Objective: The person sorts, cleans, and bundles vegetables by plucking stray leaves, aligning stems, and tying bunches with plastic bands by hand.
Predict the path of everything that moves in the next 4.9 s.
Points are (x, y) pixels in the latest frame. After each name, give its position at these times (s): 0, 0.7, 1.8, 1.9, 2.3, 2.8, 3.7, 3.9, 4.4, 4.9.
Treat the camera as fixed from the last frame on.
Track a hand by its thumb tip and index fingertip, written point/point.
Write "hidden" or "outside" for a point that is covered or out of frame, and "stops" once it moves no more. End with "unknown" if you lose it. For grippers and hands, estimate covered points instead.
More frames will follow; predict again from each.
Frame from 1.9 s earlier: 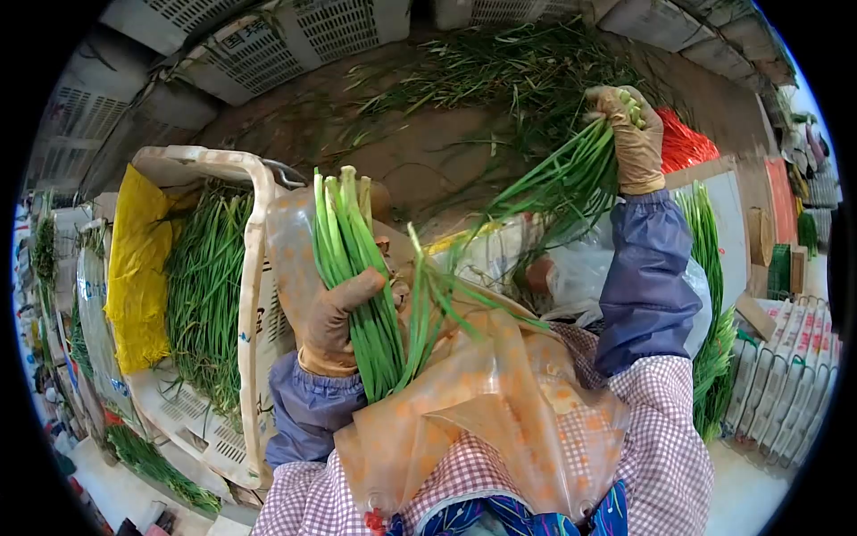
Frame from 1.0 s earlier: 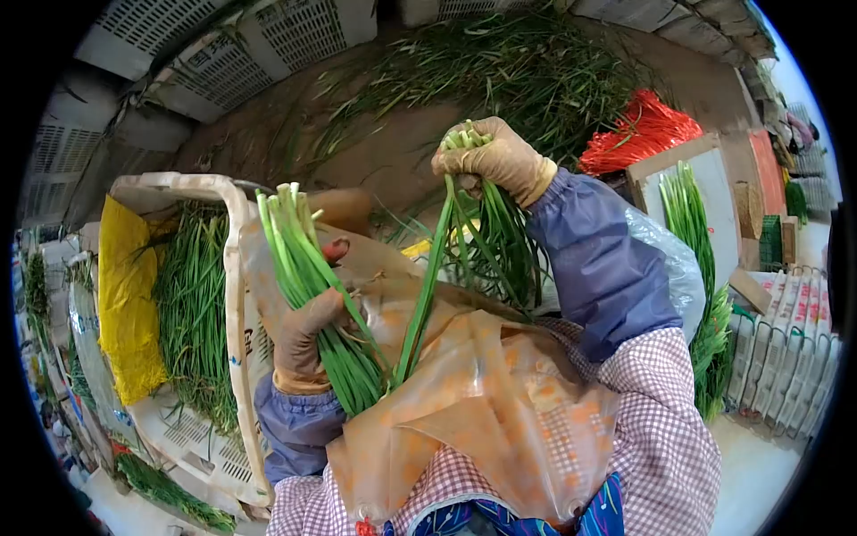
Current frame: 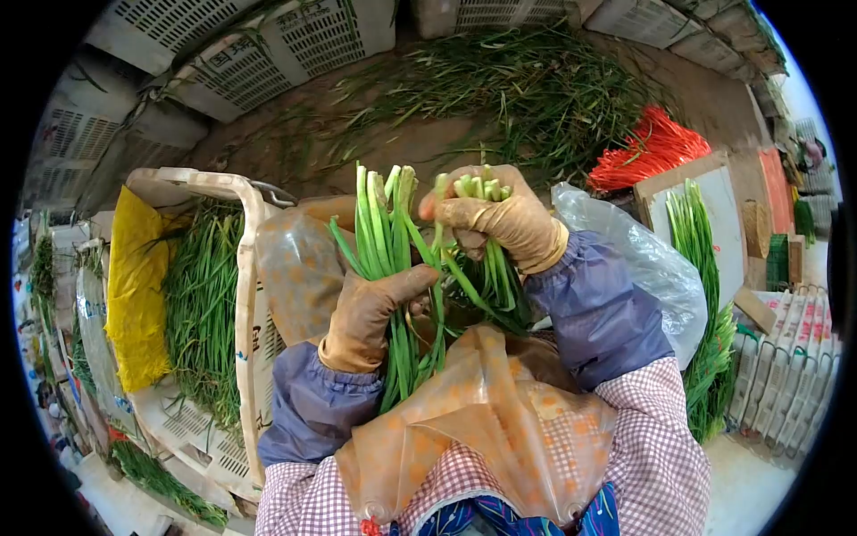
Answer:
bunch of green garlic stalks: (394, 279) (384, 283) (389, 293) (391, 291) (381, 293) (384, 294) (382, 292) (386, 293) (391, 294) (356, 290)
bunch of trimmed green garlic stalks: (491, 261) (480, 269) (544, 207) (522, 247) (489, 279) (488, 284) (489, 262) (468, 283) (478, 282) (542, 207)
left hand: (428, 274)/(427, 263) (400, 272)/(406, 259) (397, 290)/(411, 281) (397, 287)/(414, 281) (384, 282)/(404, 272) (406, 296)/(402, 280) (395, 289)/(398, 261) (398, 294)/(403, 269) (407, 291)/(404, 275) (361, 283)/(384, 254)
right hand: (445, 204)/(439, 203) (418, 239)/(420, 227) (507, 139)/(511, 127) (475, 194)/(476, 177) (438, 245)/(434, 241) (448, 222)/(444, 217) (453, 204)/(450, 196) (409, 246)/(407, 237) (433, 238)/(418, 225) (563, 113)/(570, 108)

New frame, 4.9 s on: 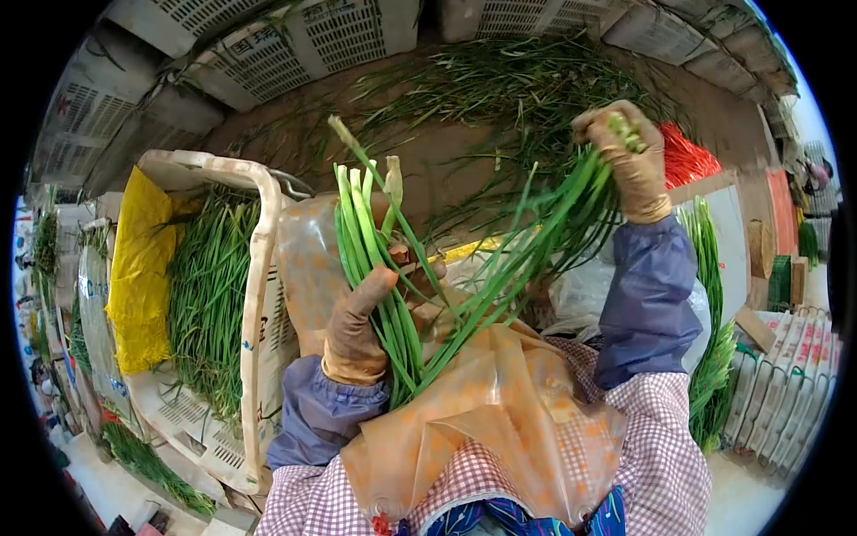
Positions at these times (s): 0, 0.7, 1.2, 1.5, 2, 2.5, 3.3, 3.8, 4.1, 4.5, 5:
bunch of green garlic stalks: (378, 284) (402, 291) (403, 288) (399, 278) (394, 265) (409, 267) hidden hidden hidden hidden hidden
bunch of trimmed green garlic stalks: (562, 214) (515, 252) (526, 267) (498, 247) (466, 269) (478, 267) (677, 183) (706, 212) (713, 244) (716, 243) (600, 283)
left hand: (385, 277)/(407, 251) (401, 279)/(410, 259) (414, 286)/(419, 263) (405, 278)/(417, 259) (423, 282)/(423, 261) (439, 277)/(454, 268) (354, 129)/(369, 126) (649, 254)/(681, 203) (419, 235)/(417, 232) (728, 296)/(733, 142) (611, 287)/(613, 222)
right hand: (587, 124)/(594, 120) (491, 178)/(490, 167) (494, 194)/(481, 184) (498, 176)/(499, 166) (452, 198)/(443, 183) (478, 205)/(470, 179) (746, 136)/(752, 133) (791, 174)/(785, 154) (826, 250)/(825, 233) (750, 216)/(757, 196) (744, 182)/(737, 166)

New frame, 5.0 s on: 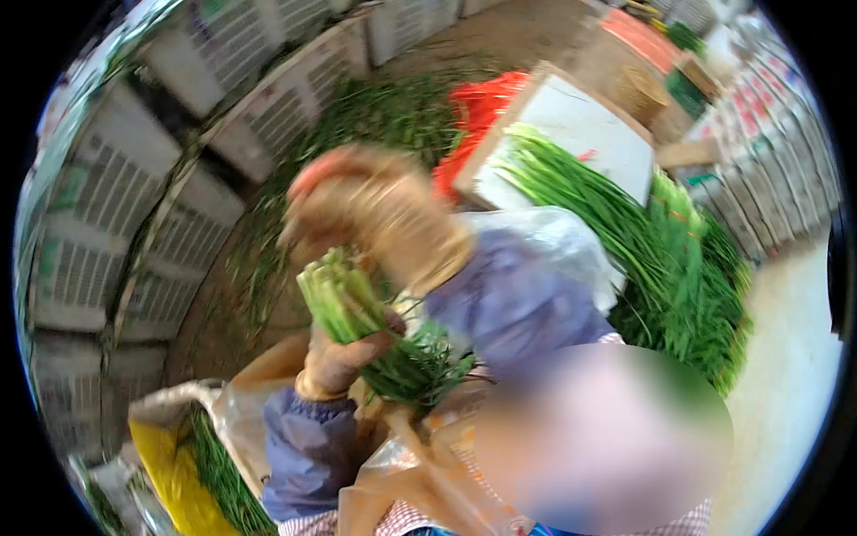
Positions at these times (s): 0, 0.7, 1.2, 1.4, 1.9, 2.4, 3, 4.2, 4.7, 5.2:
bunch of trimmed green garlic stalks: (372, 342) (322, 377) (121, 390) (211, 435) (281, 442) (284, 445) (292, 440) (277, 276) (345, 336) (436, 202)
left hand: (372, 343)/(359, 283) (319, 384)/(327, 328) (137, 411)/(141, 335) (222, 432)/(222, 389) (277, 428)/(283, 405) (276, 432)/(283, 412) (293, 428)/(289, 408) (317, 442)/(306, 407) (326, 310)/(317, 253) (449, 154)/(430, 144)
right hand: (306, 206)/(296, 200) (307, 326)/(291, 314) (337, 273)/(326, 258) (292, 314)/(282, 299) (267, 405)/(264, 391) (260, 406)/(261, 390) (270, 400)/(279, 393) (282, 112)/(255, 68) (265, 263)/(243, 198) (440, 304)/(452, 168)

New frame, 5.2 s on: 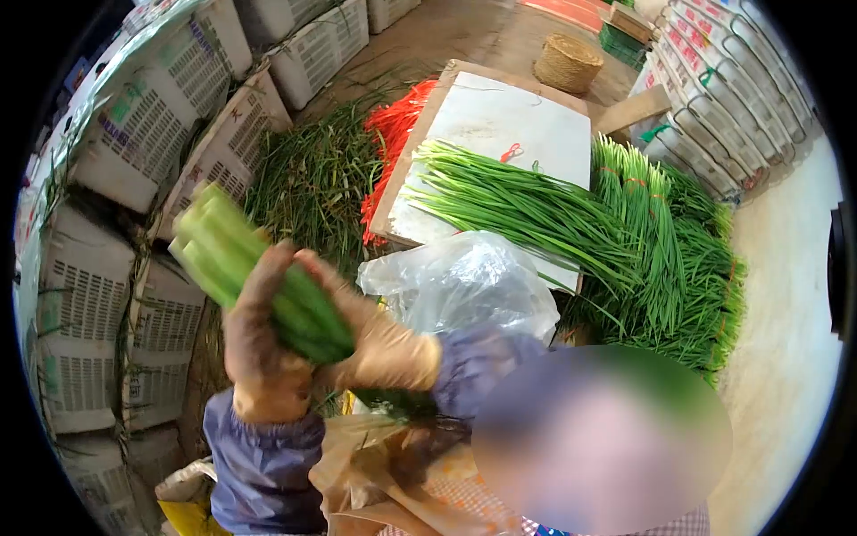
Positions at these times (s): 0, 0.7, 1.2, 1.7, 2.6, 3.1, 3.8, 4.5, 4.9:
bunch of trimmed green garlic stalks: (288, 301) (470, 199) hidden hidden hidden hidden hidden hidden (461, 195)
bunch of untrimmed green garlic stalks: hidden hidden outside outside outside outside (245, 530) (130, 431) (282, 426)
left hand: (274, 259)/(272, 243) (280, 495)/(273, 470) outside outside outside outside outside unknown
right hand: (319, 393)/(310, 251) (495, 199)/(477, 145) (219, 529)/(209, 520) outside outside outside outside unknown

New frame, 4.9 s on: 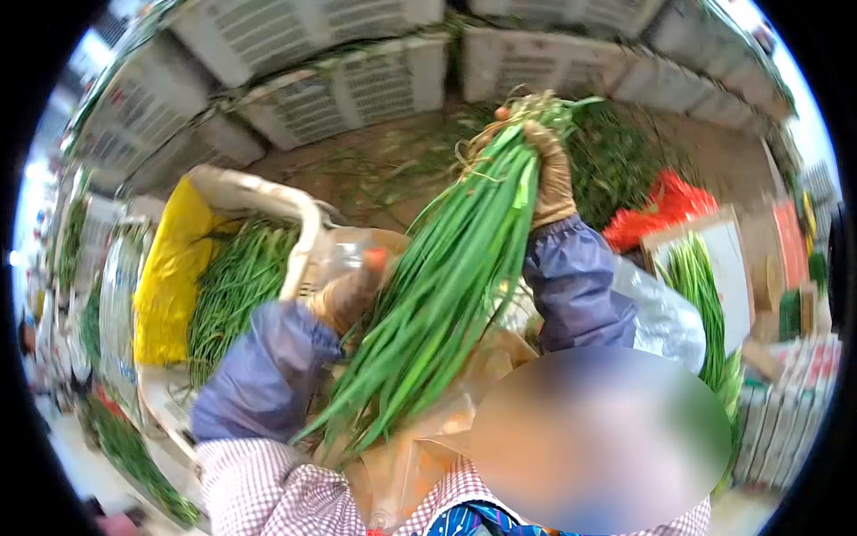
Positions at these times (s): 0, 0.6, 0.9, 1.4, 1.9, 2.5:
bunch of untrimmed green garlic stalks: (455, 268) (438, 313) (423, 289) (425, 267) (475, 124) (391, 271)
left hand: (381, 268)/(428, 266) (500, 303)/(486, 296) (488, 250)/(474, 266) (472, 267)/(464, 282) (488, 117)/(487, 123) (335, 349)/(330, 306)
right hand: (525, 127)/(499, 117) (475, 246)/(452, 259) (472, 235)/(440, 264) (446, 227)/(431, 239) (487, 215)/(424, 210) (517, 178)/(448, 164)

